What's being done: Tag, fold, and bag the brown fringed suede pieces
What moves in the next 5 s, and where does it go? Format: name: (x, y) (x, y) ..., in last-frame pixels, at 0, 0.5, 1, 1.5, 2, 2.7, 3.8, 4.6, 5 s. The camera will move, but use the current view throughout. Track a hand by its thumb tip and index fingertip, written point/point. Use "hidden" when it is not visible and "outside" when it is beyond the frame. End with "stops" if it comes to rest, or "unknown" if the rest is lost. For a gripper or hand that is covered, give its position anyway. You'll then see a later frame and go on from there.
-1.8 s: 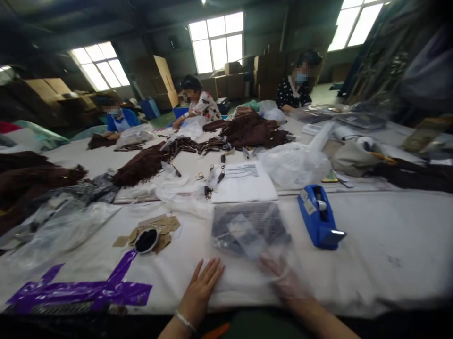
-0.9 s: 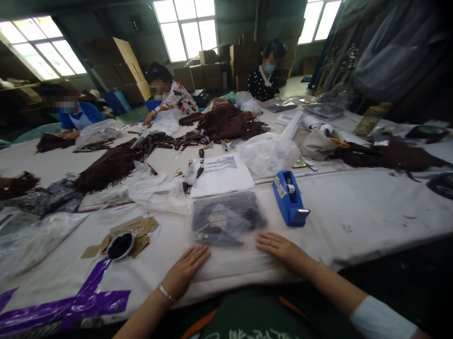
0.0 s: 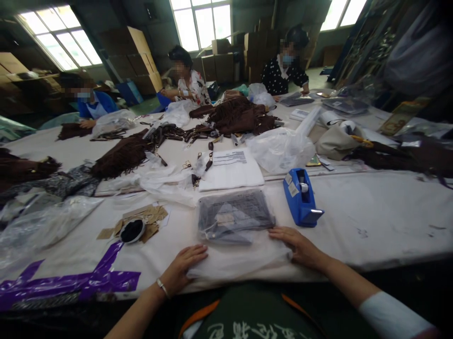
fringed pouch in clear plastic bag: (235, 218) (238, 235) (240, 234) (238, 231) (237, 231) (237, 232) (238, 233) (233, 236) (233, 236)
piece of clear tape: hidden hidden hidden (321, 210) (321, 211) (326, 217) (252, 206) hidden hidden
left hand: (200, 271)/(207, 255) (197, 240)/(196, 246) (230, 230)/(230, 223) (233, 226)/(231, 228) (232, 227)/(230, 228) (230, 227)/(230, 229) (229, 228)/(229, 228) (210, 228)/(210, 233) (211, 229)/(210, 233)
right hand: (284, 253)/(273, 236) (285, 240)/(283, 235) (281, 236)/(283, 242) (326, 213)/(320, 215) (322, 218)/(319, 220) (327, 223)/(341, 214) (254, 218)/(250, 198) (215, 231)/(217, 232) (213, 232)/(214, 230)

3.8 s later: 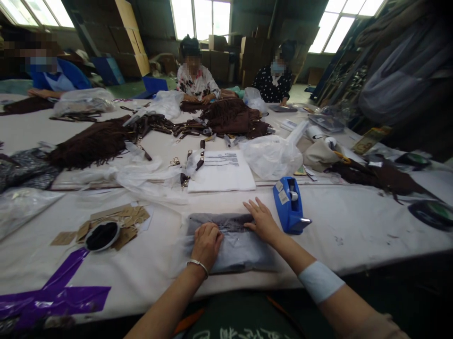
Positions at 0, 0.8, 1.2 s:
left hand: (221, 236)/(221, 237) (200, 235)/(199, 241) (200, 237)/(199, 241)
right hand: (246, 226)/(244, 205) (207, 240)/(207, 241) (203, 241)/(203, 237)

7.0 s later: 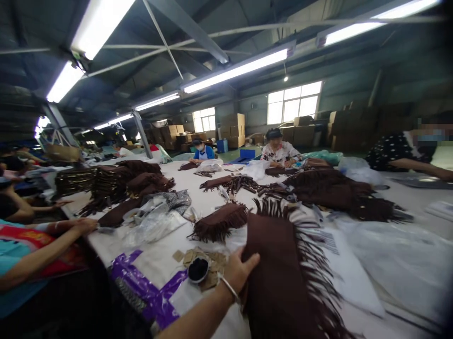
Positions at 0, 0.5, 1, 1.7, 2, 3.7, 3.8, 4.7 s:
brown fringed suede pouch: (283, 278) outside outside outside outside (290, 227) (278, 225) outside
left hand: (260, 257)/(258, 247) (284, 323)/outside outside/(307, 331) outside (266, 269)/(276, 254) unknown

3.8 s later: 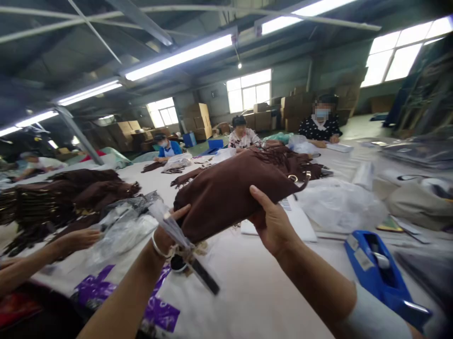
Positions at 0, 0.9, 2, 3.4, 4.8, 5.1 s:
brown fringed suede pouch: (230, 195) (285, 279) (281, 277) (280, 288) stops
right hand: (253, 188)/(253, 179) (313, 301)/(305, 299) (349, 270)/(326, 263) (264, 336)/(258, 324) (257, 292)/(258, 294) (258, 306)/(254, 301)

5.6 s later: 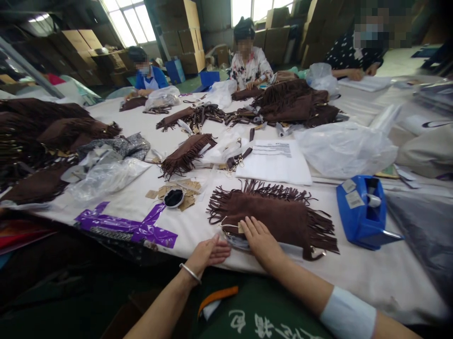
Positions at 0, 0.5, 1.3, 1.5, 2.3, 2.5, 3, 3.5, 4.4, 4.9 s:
left hand: (220, 235)/(228, 246) (231, 207)/(246, 210) (254, 227)/(254, 211) (258, 228)/(258, 213) (294, 250)/(306, 233) (301, 246)/(310, 239) (301, 249)/(316, 244) (236, 207)/(237, 205) (250, 183)/(255, 195) (249, 218)/(260, 206)
right hand: (253, 236)/(241, 222) (264, 242)/(247, 230) (263, 260)/(251, 234) (271, 229)/(265, 209) (333, 243)/(320, 254) (337, 248)/(317, 258) (342, 216)/(308, 208) (289, 231)/(286, 210) (280, 182)/(271, 193) (277, 234)/(264, 216)

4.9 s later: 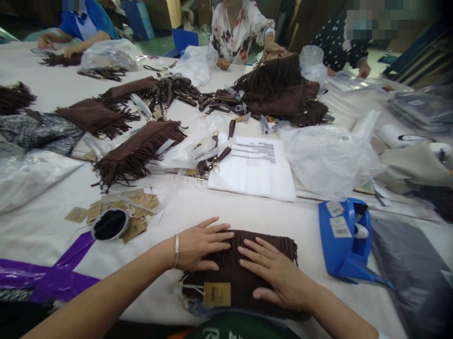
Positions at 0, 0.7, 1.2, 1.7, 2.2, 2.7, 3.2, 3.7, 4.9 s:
brown fringed suede pouch: (241, 271) (241, 292) (233, 290) (224, 268) (236, 289) (247, 279) (246, 269) (247, 259) (244, 274)
clear plastic bag with printed text: (253, 168) (253, 168) (253, 168) (253, 168) (253, 168) (253, 168) (253, 168) (257, 166) (258, 197)
left hand: (219, 272)/(235, 250) (188, 283)/(200, 281) (208, 251)/(213, 238) (221, 267)/(230, 255) (202, 280)/(216, 272) (104, 232)/(102, 236) (236, 186)/(235, 181) (232, 175)/(231, 178) (213, 215)/(210, 212)
right hand: (257, 305)/(240, 268) (222, 292)/(213, 266) (228, 251)/(216, 235) (208, 285)/(200, 273) (216, 274)/(209, 247) (215, 282)/(209, 253) (216, 287)/(212, 249) (240, 220)/(238, 200) (291, 256)/(285, 247)

